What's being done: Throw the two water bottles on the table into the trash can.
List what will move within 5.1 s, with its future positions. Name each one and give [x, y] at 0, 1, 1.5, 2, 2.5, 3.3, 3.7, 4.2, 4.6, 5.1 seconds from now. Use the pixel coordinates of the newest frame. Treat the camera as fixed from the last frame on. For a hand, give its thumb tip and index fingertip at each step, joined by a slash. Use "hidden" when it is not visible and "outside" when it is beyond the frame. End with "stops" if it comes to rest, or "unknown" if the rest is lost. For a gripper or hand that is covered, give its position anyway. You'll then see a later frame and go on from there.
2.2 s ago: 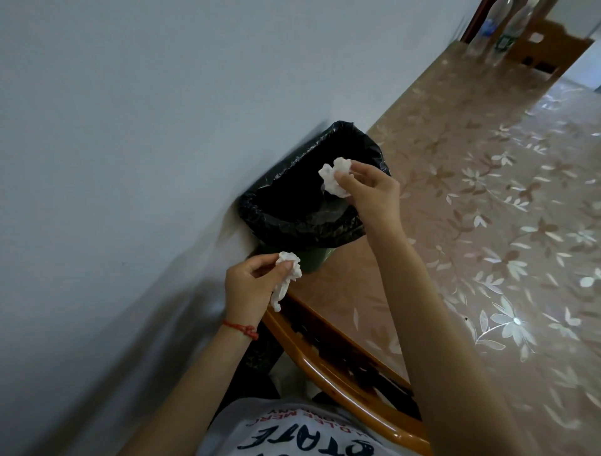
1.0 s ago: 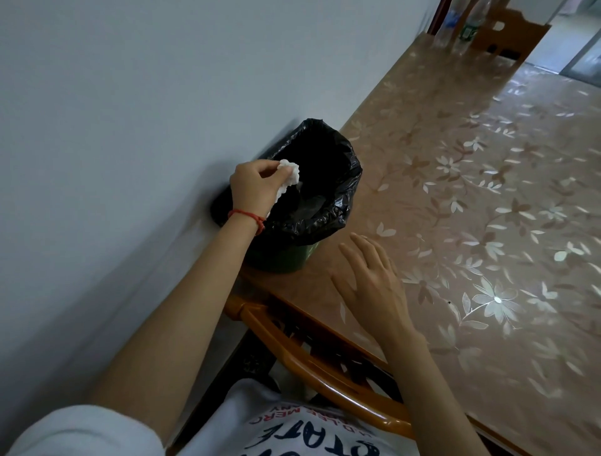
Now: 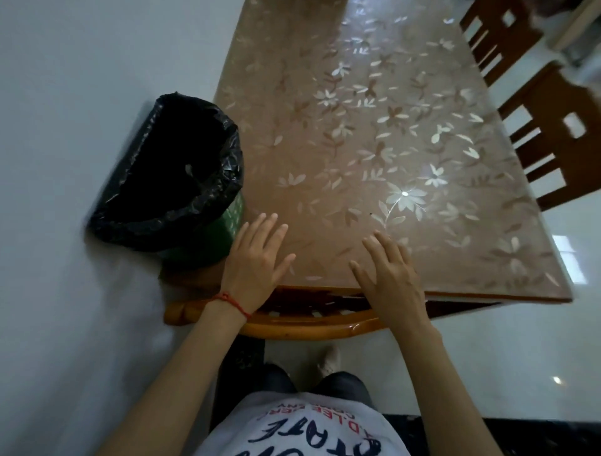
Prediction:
left hand: [291, 253]/[280, 229] [556, 348]/[545, 317] outside outside outside outside outside outside outside outside
right hand: [352, 260]/[363, 242] outside outside outside outside outside outside outside outside outside

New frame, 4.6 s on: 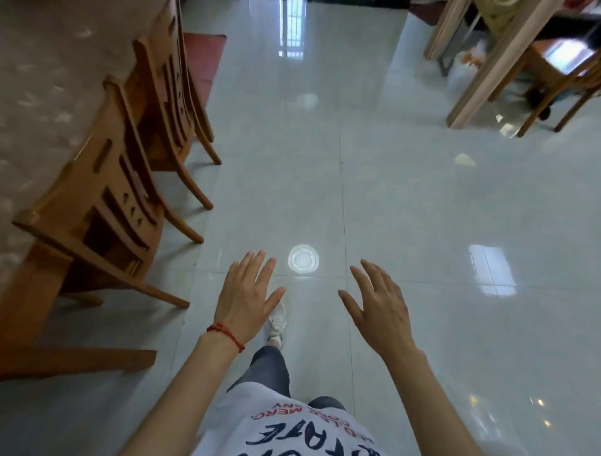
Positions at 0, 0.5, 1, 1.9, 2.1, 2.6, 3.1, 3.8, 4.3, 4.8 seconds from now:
left hand: [283, 276]/[267, 273] [282, 140]/[270, 148] [309, 77]/[295, 91] outside/[298, 8] outside outside outside outside outside outside
right hand: [343, 283]/[352, 275] [327, 154]/[338, 158] [347, 80]/[353, 87] outside/[344, 5] outside outside outside outside outside outside

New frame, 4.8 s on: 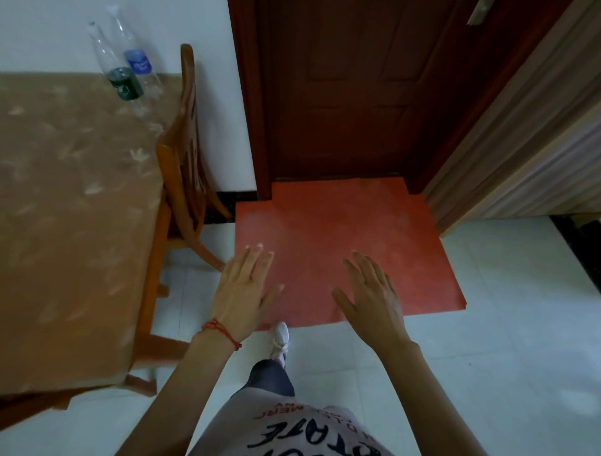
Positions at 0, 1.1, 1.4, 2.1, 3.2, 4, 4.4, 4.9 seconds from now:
green-label plastic water bottle: [120, 76] [120, 76] [120, 76] [120, 76] [120, 76] [120, 87] [114, 96] [85, 102]
blue-label Aquafina water bottle: [136, 56] [136, 56] [136, 56] [136, 56] [136, 56] [136, 59] [123, 62] [88, 63]
left hand: [282, 274]/[265, 261] [260, 76]/[245, 83] [246, 55]/[232, 64] [189, 35]/[177, 50] [127, 47]/[85, 56] [115, 60]/[93, 64] [104, 66]/[82, 75] [73, 73]/[49, 74]
right hand: [335, 284]/[344, 266] [292, 73]/[296, 73] [275, 55]/[279, 56] [212, 29]/[214, 31] [151, 16]/[144, 24] [129, 43]/[113, 28] [114, 42]/[99, 31] [82, 36]/[56, 30]

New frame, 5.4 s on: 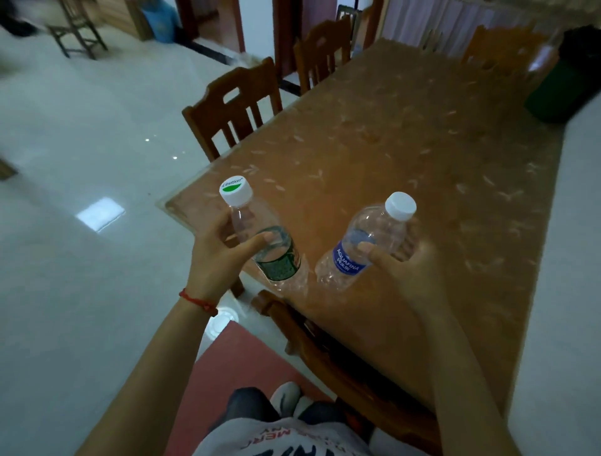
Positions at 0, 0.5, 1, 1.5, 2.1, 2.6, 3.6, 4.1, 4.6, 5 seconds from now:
green-label plastic water bottle: [269, 242] [117, 287] outside outside outside outside outside [16, 80] [85, 65] [135, 40]
blue-label Aquafina water bottle: [362, 244] [219, 243] [25, 305] outside outside outside [3, 88] [37, 87] [102, 69] [156, 44]
left hand: [272, 234]/[258, 210] [99, 283]/[63, 263] outside outside outside outside outside [4, 57]/[17, 52] [77, 43]/[87, 40] [131, 19]/[137, 15]
right hand: [357, 245]/[379, 211] [207, 256]/[213, 213] outside outside outside outside outside/[3, 62] [16, 64]/[43, 64] [88, 46]/[110, 48] [145, 21]/[164, 25]

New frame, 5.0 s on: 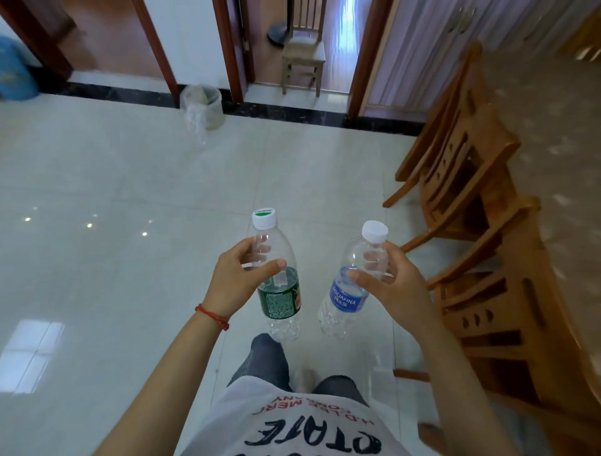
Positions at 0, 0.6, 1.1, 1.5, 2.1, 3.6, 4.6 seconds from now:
green-label plastic water bottle: [277, 279] [268, 125] [308, 58] [328, 17] outside outside outside
blue-label Aquafina water bottle: [354, 280] [329, 128] [356, 64] [368, 24] outside outside outside
left hand: [279, 258]/[269, 234] [273, 109]/[269, 96] [311, 45]/[308, 34] [331, 7]/outside outside outside outside
right hand: [352, 266]/[367, 239] [331, 109]/[346, 109] [356, 50]/[368, 50] [369, 6]/[377, 15] outside outside outside

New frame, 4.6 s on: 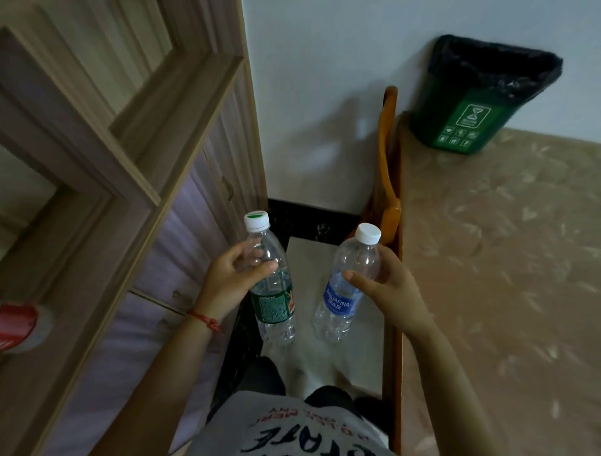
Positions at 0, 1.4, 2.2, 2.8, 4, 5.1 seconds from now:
green-label plastic water bottle: [269, 282] [314, 71] [362, 36] [409, 39] [421, 41] outside
blue-label Aquafina water bottle: [348, 283] [355, 100] [399, 67] [445, 65] [511, 45] [463, 63]
left hand: [273, 262]/[269, 245] [320, 54]/[318, 56] [375, 20]/[380, 19] [427, 16]/[432, 20] [439, 23]/[441, 20] outside
right hand: [348, 273]/[358, 244] [356, 69]/[365, 69] [413, 43]/[422, 40] [469, 30]/[479, 43] [519, 17]/[543, 24] [453, 97]/[472, 107]

